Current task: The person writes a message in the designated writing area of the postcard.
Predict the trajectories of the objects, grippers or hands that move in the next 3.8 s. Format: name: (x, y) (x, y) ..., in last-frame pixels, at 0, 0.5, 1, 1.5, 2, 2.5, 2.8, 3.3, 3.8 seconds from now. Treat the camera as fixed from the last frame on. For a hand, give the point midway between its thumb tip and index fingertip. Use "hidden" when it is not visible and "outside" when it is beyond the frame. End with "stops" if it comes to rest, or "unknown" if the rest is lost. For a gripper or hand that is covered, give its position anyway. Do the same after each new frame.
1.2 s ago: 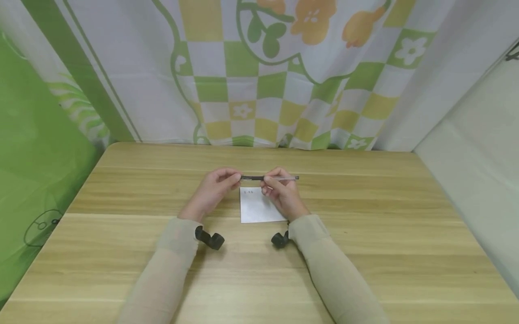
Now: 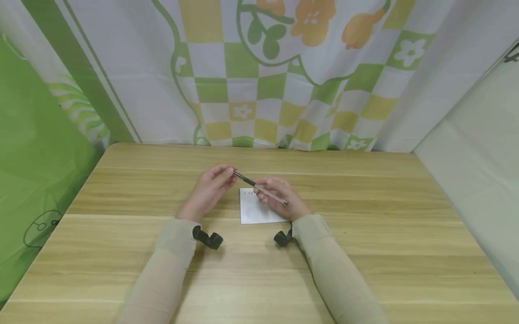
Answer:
pen with black cap: (259, 187) (251, 196) (251, 197) (259, 192) (275, 187) (293, 184) (299, 185) stops
right hand: (262, 182) (254, 192) (253, 195) (262, 192) (278, 186) (294, 182) (301, 184) stops

